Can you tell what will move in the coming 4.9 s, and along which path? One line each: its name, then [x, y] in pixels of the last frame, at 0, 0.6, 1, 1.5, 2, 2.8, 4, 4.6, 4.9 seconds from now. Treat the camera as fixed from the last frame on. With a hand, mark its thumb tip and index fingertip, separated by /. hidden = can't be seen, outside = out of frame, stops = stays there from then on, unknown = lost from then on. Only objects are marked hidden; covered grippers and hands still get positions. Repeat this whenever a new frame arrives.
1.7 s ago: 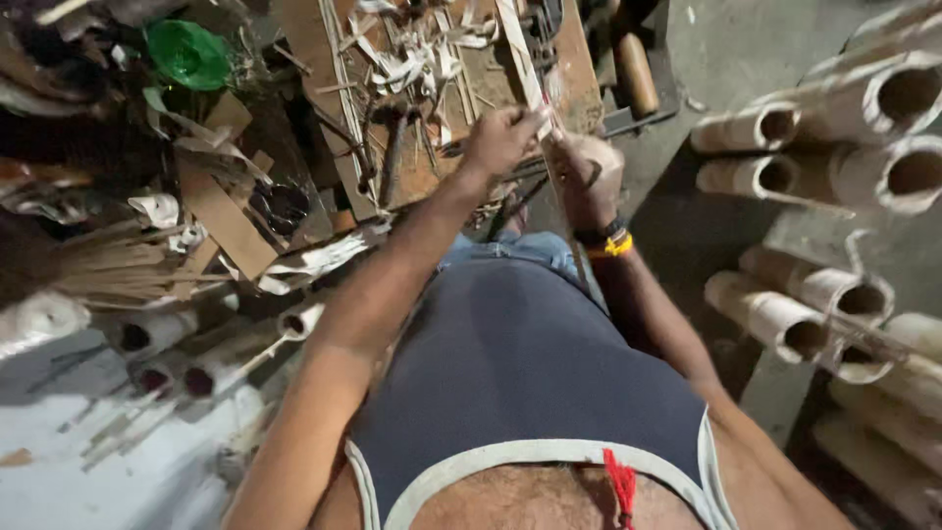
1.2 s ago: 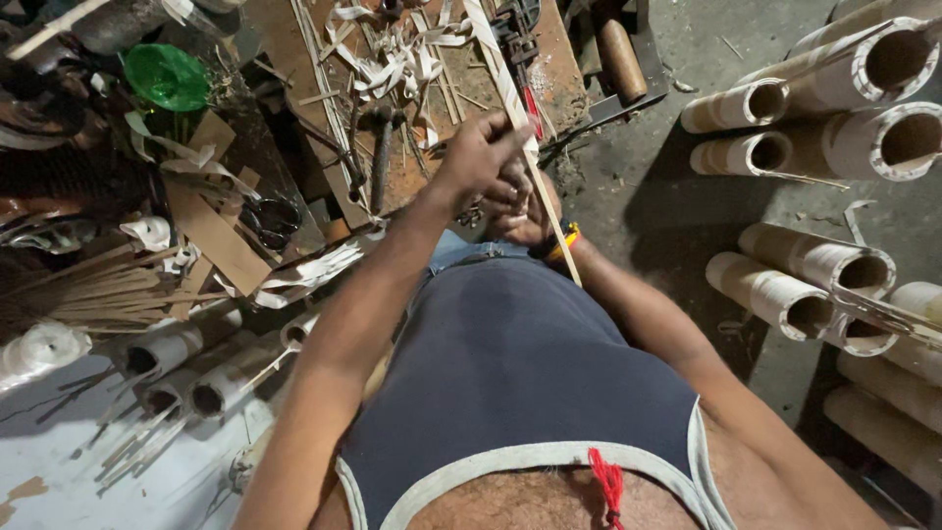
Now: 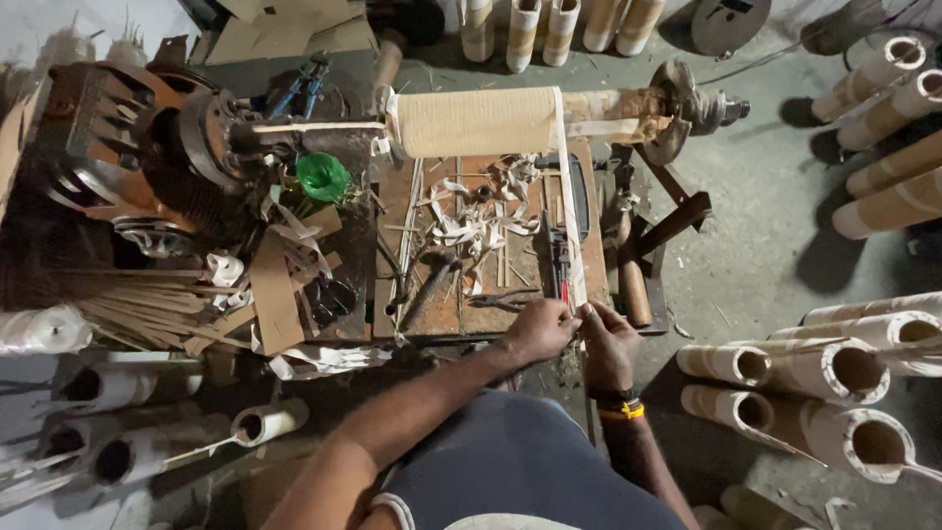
long paper-covered strip wrapped in white tape: [577, 294] [585, 311] [587, 312] [580, 310] [587, 301] [578, 307] [600, 294] [576, 323] [563, 315]
left hand: [578, 321]/[566, 326] [567, 339]/[553, 341] [580, 344]/[563, 351] [574, 334]/[575, 338] [593, 356]/[592, 353] [594, 330]/[571, 307] [361, 186]/[329, 172] [410, 261]/[401, 235] [541, 349]/[562, 336]
right hand: [588, 311]/[583, 305] [570, 345]/[584, 329] [583, 329]/[580, 334] [560, 351]/[563, 367] [594, 354]/[602, 336] [597, 348]/[584, 357] [610, 353]/[593, 367] [609, 355]/[583, 360] [616, 349]/[570, 345]

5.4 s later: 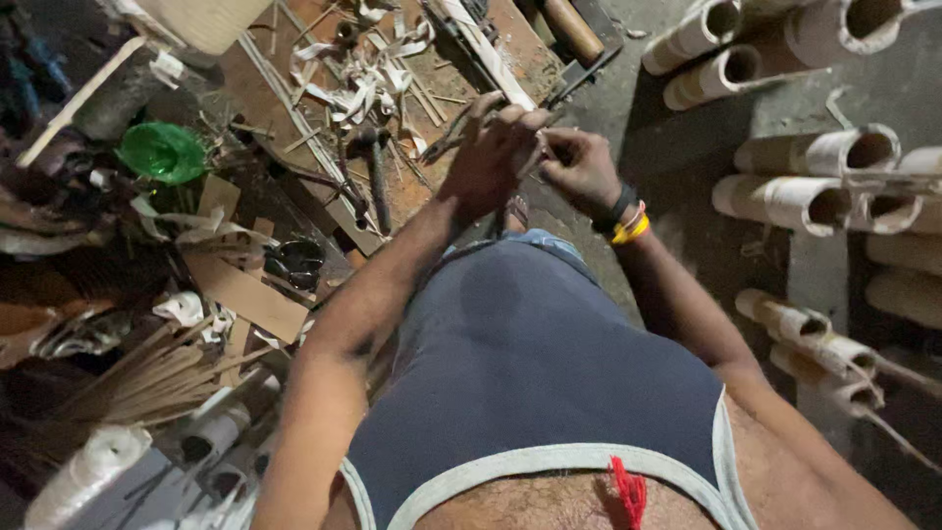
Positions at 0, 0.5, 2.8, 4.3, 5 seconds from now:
long paper-covered strip wrapped in white tape: [523, 103] [526, 120] [515, 63] stops
large brown paper sheet: hidden hidden hidden [384, 125] outside
left hand: [546, 149]/[546, 120] [525, 135]/[521, 122] unknown
right hand: [539, 160]/[534, 148] [537, 128]/[534, 152] [342, 142]/[345, 98] [416, 51]/[435, 10] outside

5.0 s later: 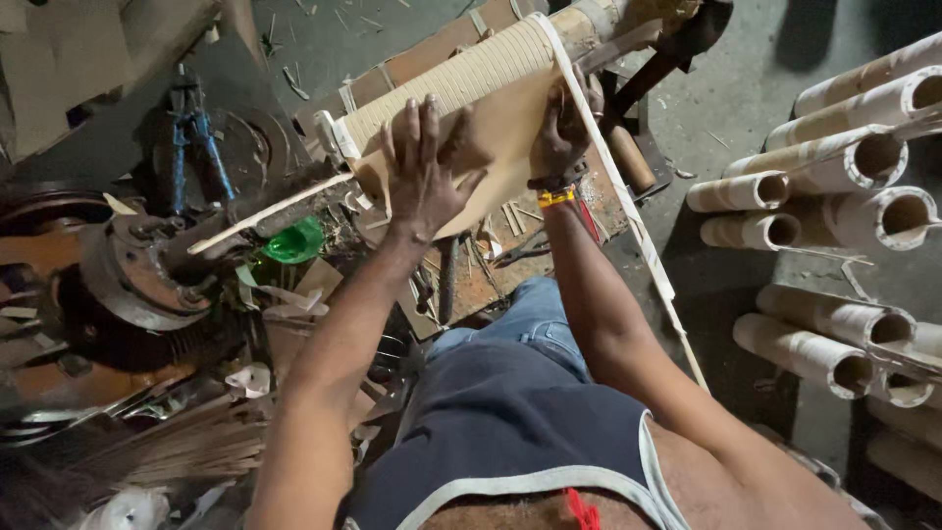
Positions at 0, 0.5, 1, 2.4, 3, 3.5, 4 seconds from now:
long paper-covered strip wrapped in white tape: [656, 272] [656, 272] [656, 272] [656, 272] [645, 231] [602, 255] [605, 266]
large brown paper sheet: [486, 155] [487, 127] [486, 114] [515, 109] [498, 96] [462, 118] [458, 115]
left hand: [484, 173]/[456, 105] [459, 146]/[465, 107] [443, 168]/[460, 120] [469, 116]/[412, 102] [471, 113]/[406, 93] [440, 114]/[375, 94] [430, 113]/[373, 87]
right hand: [549, 77]/[568, 63] [532, 90]/[555, 75] [468, 127]/[458, 131] [478, 111]/[470, 97] [652, 216]/[660, 202] [634, 276]/[620, 305] [637, 287]/[638, 321]

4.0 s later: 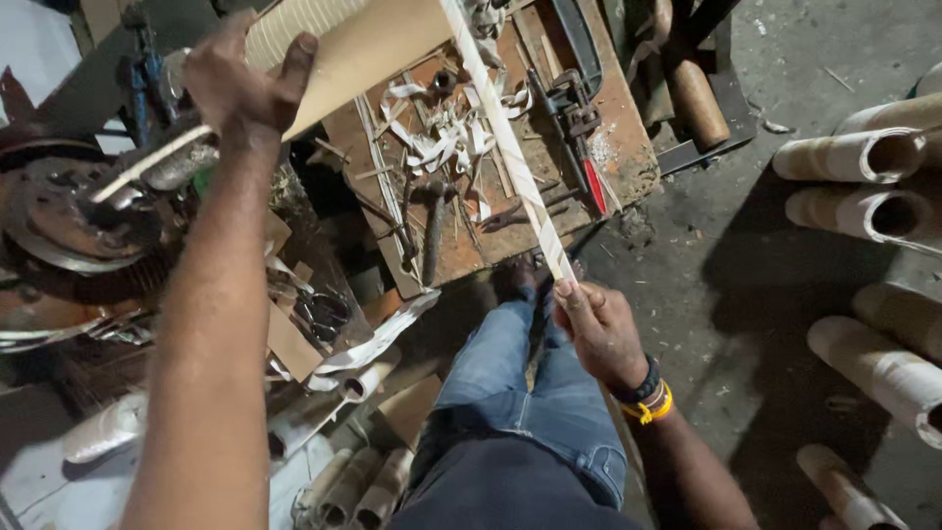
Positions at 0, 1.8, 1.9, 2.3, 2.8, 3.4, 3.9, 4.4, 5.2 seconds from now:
long paper-covered strip wrapped in white tape: [552, 250] [518, 153] [517, 153] [513, 127] [503, 122] [498, 108] [487, 85] [500, 136] [514, 165]
large brown paper sheet: [368, 52] hidden hidden hidden hidden [359, 48] [357, 43] [343, 27] [328, 10]
right hand: [565, 284]/[566, 325] [517, 168]/[518, 217] [516, 167]/[518, 216] [514, 146]/[517, 194] [508, 139]/[513, 188] [501, 121]/[508, 174] [489, 84]/[495, 139] [458, 22]/[467, 83] outside/[453, 30]

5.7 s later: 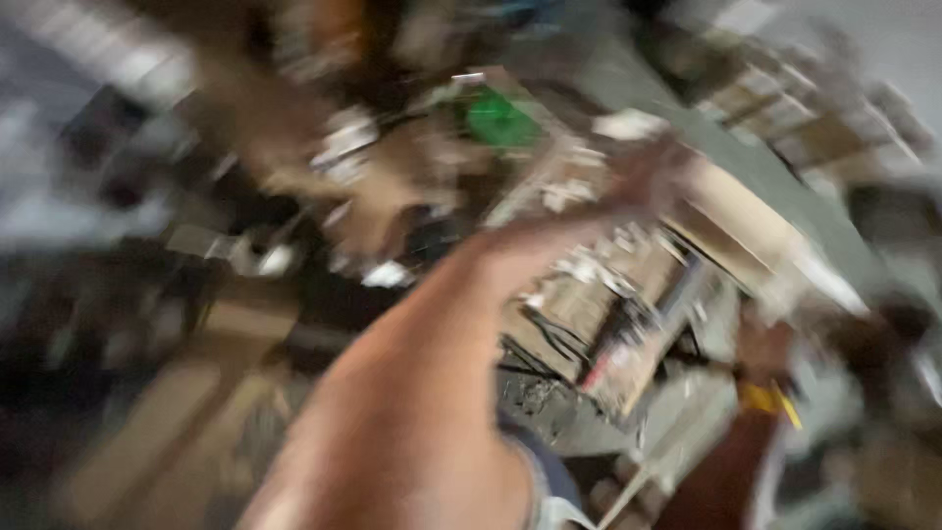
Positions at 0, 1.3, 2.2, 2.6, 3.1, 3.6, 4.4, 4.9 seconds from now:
narrow brown paper sheet: hidden [351, 211] [672, 258] [694, 228] [692, 229] [694, 233] [691, 228] [709, 231]
left hand: [702, 200]/[701, 148] [330, 227]/[334, 211] [597, 261]/[647, 262] [624, 203]/[681, 225] [608, 226]/[667, 213] [615, 210]/[681, 218] [636, 216]/[669, 204] [678, 224]/[739, 196]
right hand: [789, 286]/[769, 289] [552, 304]/[558, 295] [705, 302]/[717, 276] [736, 259]/[759, 252] [753, 254]/[763, 270] [749, 262]/[756, 285] [761, 253]/[749, 270] [757, 254]/[742, 258]

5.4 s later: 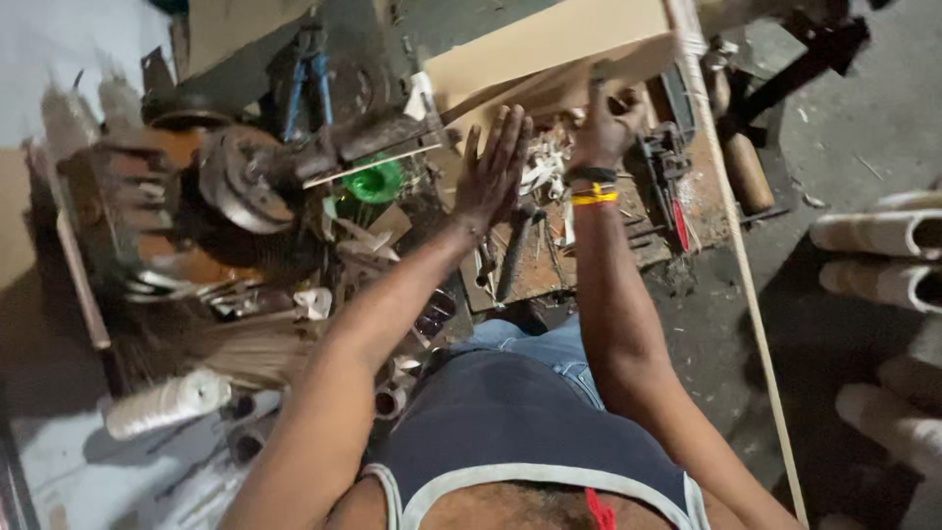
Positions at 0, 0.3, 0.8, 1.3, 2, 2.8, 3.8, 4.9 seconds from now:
long paper-covered strip wrapped in white tape: [739, 258] [739, 258] [739, 258] [739, 258] [739, 258] [739, 258] [739, 258] [725, 229]
large brown paper sheet: [545, 44] [545, 44] [545, 44] [545, 44] [545, 44] [545, 44] [545, 44] [582, 41]
narrow brown paper sheet: [559, 88] [560, 86] [564, 86] [555, 77] [550, 84] [537, 87] [558, 76] [563, 79]
left hand: [514, 150]/[532, 98] [505, 133]/[527, 86] [520, 137]/[516, 91] [514, 138]/[516, 115] [522, 106]/[514, 38] [527, 108]/[520, 23] [574, 60]/outside [545, 115]/[557, 39]
right hand: [606, 44]/[640, 62] [612, 41]/[638, 69] [608, 36]/[687, 68] [480, 89]/[472, 39] [502, 101]/[507, 25] [559, 84]/[577, 77] [566, 87]/[590, 25] [704, 255]/[684, 270]

